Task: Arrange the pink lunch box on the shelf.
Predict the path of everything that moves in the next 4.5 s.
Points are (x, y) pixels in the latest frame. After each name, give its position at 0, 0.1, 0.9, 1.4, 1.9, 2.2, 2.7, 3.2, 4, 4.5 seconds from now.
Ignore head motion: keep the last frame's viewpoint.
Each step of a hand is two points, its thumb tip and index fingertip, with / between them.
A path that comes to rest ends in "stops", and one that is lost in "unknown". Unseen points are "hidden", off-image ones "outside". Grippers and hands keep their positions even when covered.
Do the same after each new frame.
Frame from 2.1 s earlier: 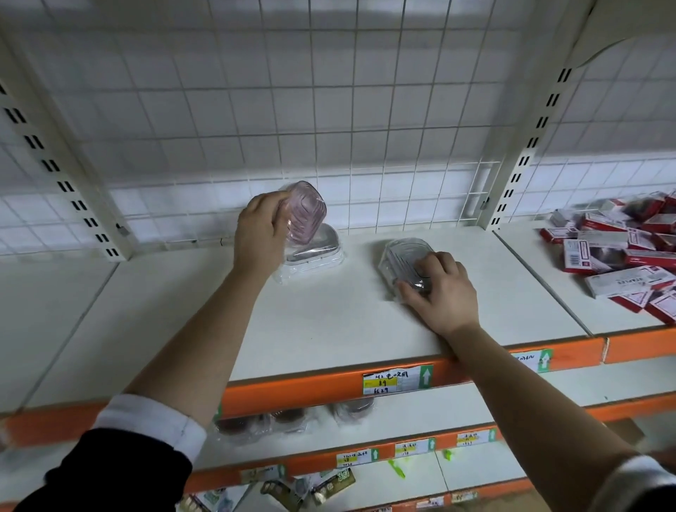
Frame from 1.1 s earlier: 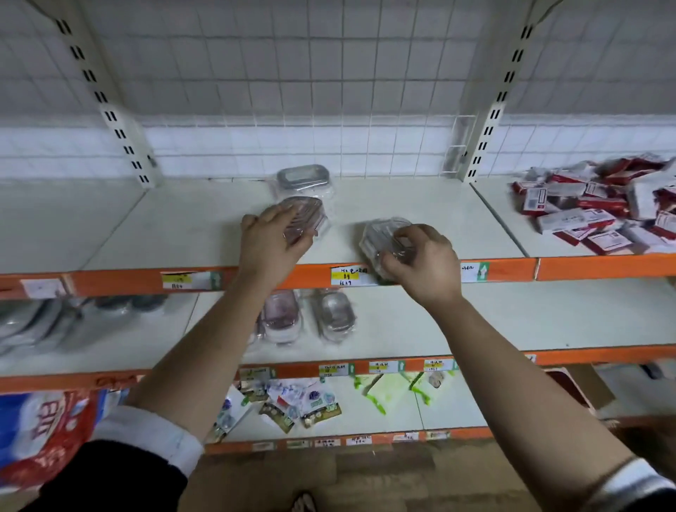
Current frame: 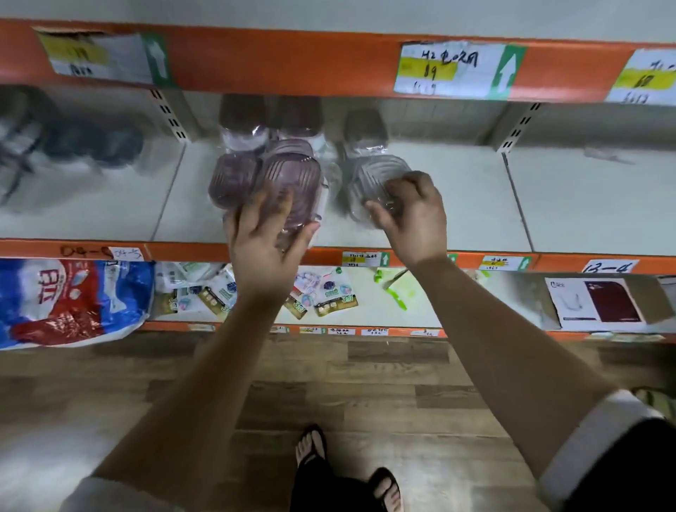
pink lunch box: (290, 187) (288, 179) (222, 169) (228, 161) (227, 173) stops
gray lunch box: (378, 188) (372, 178) (364, 174) stops
gray lunch box: outside outside outside outside outside outside outside outside outside (489, 178)
left hand: (312, 222)/(285, 188) (308, 211)/(281, 180) (247, 189)/(220, 163) (251, 188)/(228, 158) (282, 227)/(273, 220) (228, 92)/(224, 103) outside outside outside (354, 226)/(345, 209)
right hand: (372, 203)/(388, 194) (367, 184)/(381, 176) (348, 248)/(348, 235) (350, 272)/(350, 258) (385, 262)/(390, 249) (398, 102)/(401, 97) outside outside outside (507, 257)/(537, 189)

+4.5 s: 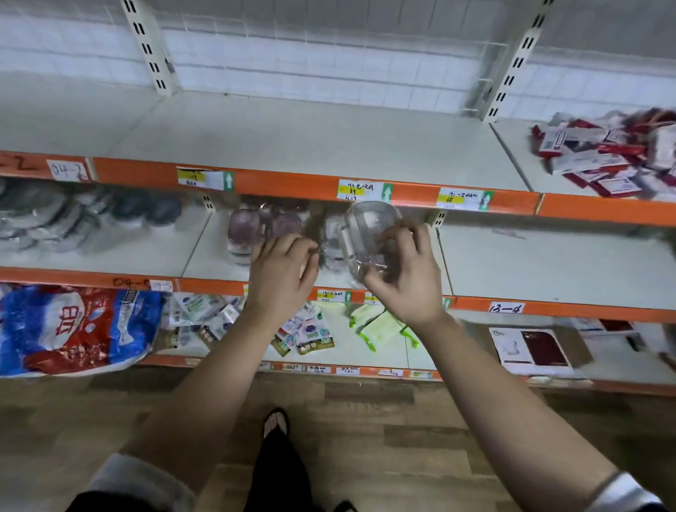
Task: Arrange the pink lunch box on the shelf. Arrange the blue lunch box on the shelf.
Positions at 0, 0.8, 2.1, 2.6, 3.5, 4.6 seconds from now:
gray lunch box: (372, 239) (344, 223) (334, 204) (333, 206) (333, 206) hidden
left hand: (312, 255)/(310, 250) (307, 252)/(304, 239) (301, 249)/(298, 239) (292, 258)/(290, 251) outside outside
right hand: (367, 266)/(381, 243) (342, 233)/(351, 226) (322, 219)/(336, 209) (321, 237)/(325, 231) outside outside

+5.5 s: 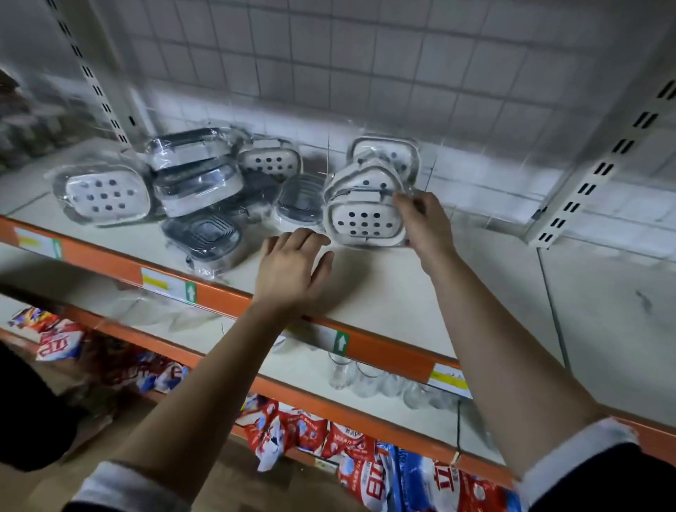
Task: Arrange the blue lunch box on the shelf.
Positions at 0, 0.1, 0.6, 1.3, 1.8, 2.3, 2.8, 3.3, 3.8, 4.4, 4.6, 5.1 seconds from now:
blue lunch box: (364, 220) (359, 221) (452, 243) (474, 259) outside outside outside outside outside outside outside outside
blue lunch box: (362, 182) (362, 182) (373, 212) (398, 268) (503, 317) outside outside outside outside outside outside outside
left hand: (328, 255)/(322, 248) (328, 252)/(323, 247) (340, 218)/(336, 210) (380, 298)/(381, 241) (524, 368)/(511, 321) outside outside outside outside outside outside outside
right hand: (394, 194)/(400, 200) (386, 202)/(396, 204) (459, 264)/(474, 243) (459, 282)/(479, 266) (647, 368)/(660, 344) outside outside outside outside outside outside outside

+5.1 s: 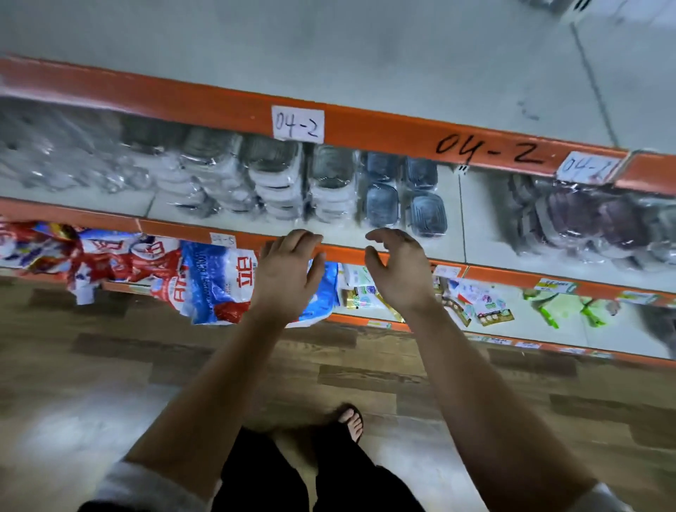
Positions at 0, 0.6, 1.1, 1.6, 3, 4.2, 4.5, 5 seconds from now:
blue lunch box: outside outside outside outside outside (148, 249) (285, 242) (394, 256)
blue lunch box: outside outside outside outside outside (256, 376) (388, 320) (494, 301)
left hand: (318, 254)/(315, 242) outside outside outside outside (132, 289)/(172, 255) (276, 275)/(295, 246) (400, 285)/(395, 257)
right hand: (371, 249)/(369, 236) outside outside outside outside (259, 381)/(289, 391) (387, 325)/(414, 333) (491, 308)/(505, 309)

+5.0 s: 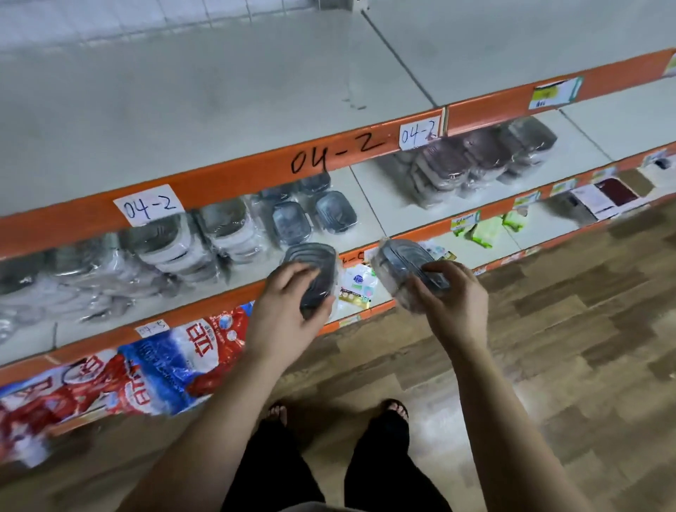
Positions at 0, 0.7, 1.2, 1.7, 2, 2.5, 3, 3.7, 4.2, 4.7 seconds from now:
blue lunch box: (312, 274) (330, 231) (335, 233) (384, 216) (371, 200) (378, 207) stops
blue lunch box: (409, 271) (380, 189) (348, 171) (355, 174) stops
left hand: (329, 297)/(314, 274) (349, 242)/(333, 231) (352, 245)/(336, 233) (400, 223)/(385, 214) (393, 205)/(377, 198) (381, 243)/(373, 236) (233, 314)/(225, 305) outside outside outside
right hand: (410, 278)/(422, 272) (378, 191)/(385, 191) (346, 171)/(351, 170) (413, 202)/(406, 204) (419, 215)/(412, 215) (420, 219)/(414, 217) (302, 246)/(293, 242) outside outside outside

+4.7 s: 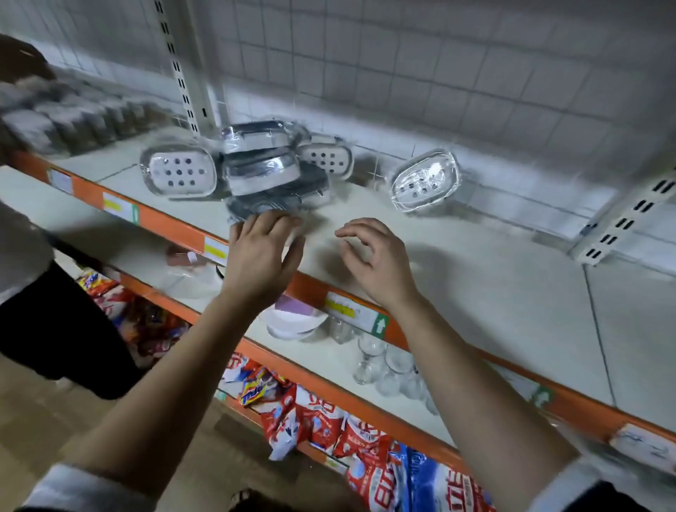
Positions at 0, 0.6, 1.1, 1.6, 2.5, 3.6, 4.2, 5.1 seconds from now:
blue lunch box: (259, 208) (279, 224) (334, 232) (354, 240) outside outside outside outside
blue lunch box: (261, 171) (259, 172) (269, 175) (288, 195) outside outside outside outside
left hand: (299, 240)/(294, 226) (222, 182)/(225, 166) (237, 188)/(242, 178) (259, 202)/(267, 189) outside outside outside outside
right hand: (346, 245)/(340, 237) (268, 240)/(277, 227) (312, 242)/(331, 231) (333, 244)/(353, 231) outside outside outside outside

